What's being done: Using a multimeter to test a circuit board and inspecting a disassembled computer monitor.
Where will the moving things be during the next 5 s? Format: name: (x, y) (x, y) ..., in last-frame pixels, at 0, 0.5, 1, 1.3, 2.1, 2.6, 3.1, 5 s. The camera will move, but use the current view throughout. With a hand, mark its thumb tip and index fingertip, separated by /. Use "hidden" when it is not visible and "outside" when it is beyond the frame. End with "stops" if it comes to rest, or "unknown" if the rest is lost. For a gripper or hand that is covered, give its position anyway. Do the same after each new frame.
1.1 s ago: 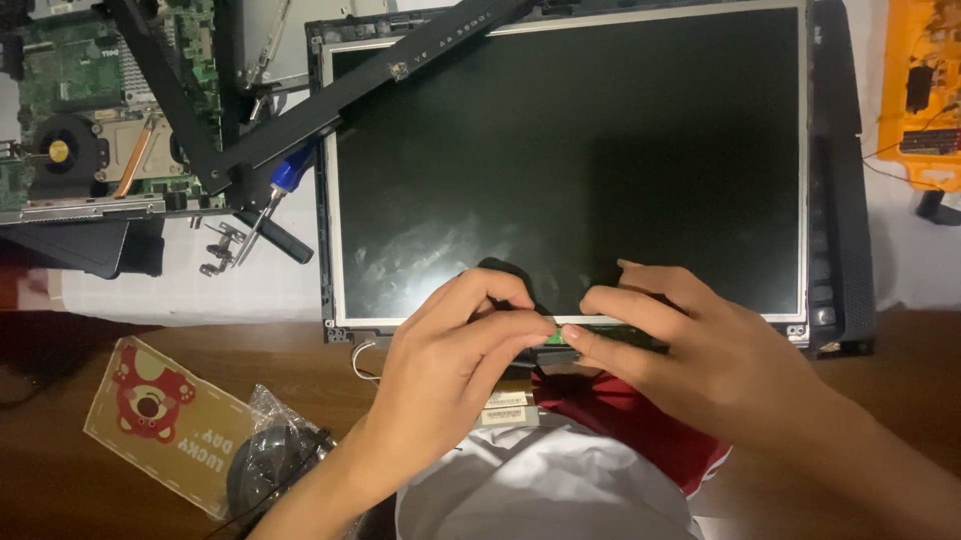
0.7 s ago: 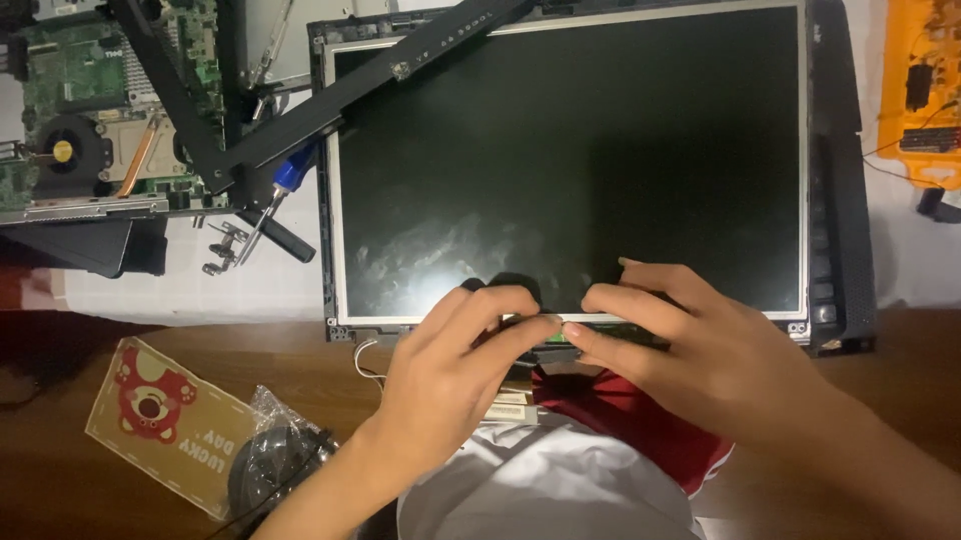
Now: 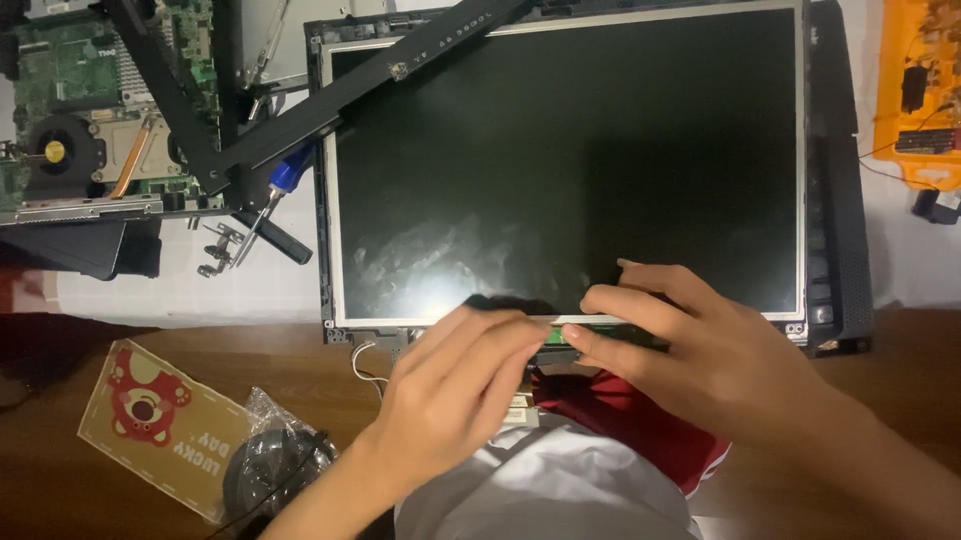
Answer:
left hand: (530, 345)/(541, 330) (523, 343)/(548, 343) (517, 345)/(541, 335) (529, 358)/(551, 341) (528, 351)/(546, 348) (560, 348)/(577, 337) (580, 341)/(584, 340) (921, 34)/(917, 45)
right hand: (600, 381)/(576, 335) (597, 379)/(579, 335) (599, 379)/(581, 339) (597, 378)/(585, 339) (599, 375)/(583, 336) (612, 367)/(582, 345) (631, 343)/(630, 337) unknown

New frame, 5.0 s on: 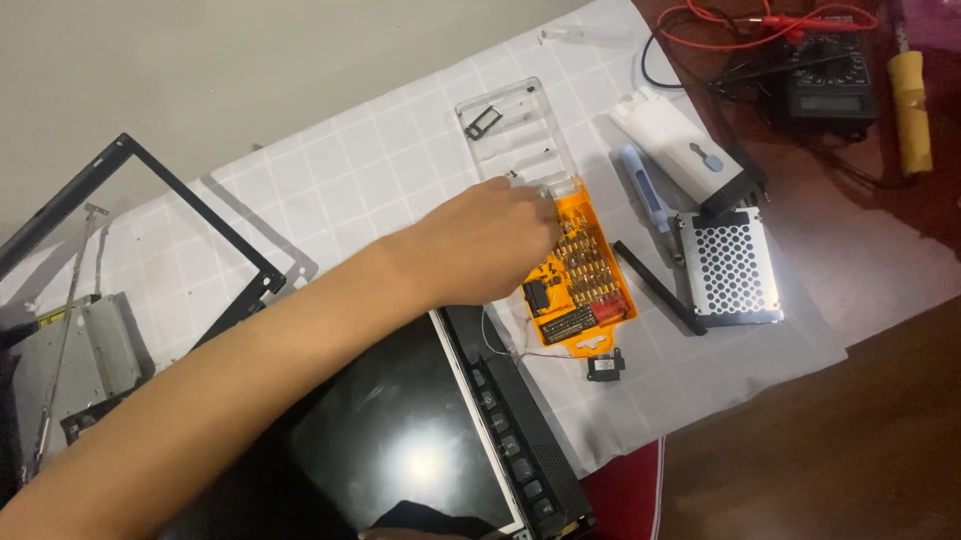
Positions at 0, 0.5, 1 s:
tiny screw: hidden (544, 242) (328, 399)
left hand: (519, 249)/(523, 255) (539, 244)/(553, 239) (321, 419)/(315, 402)

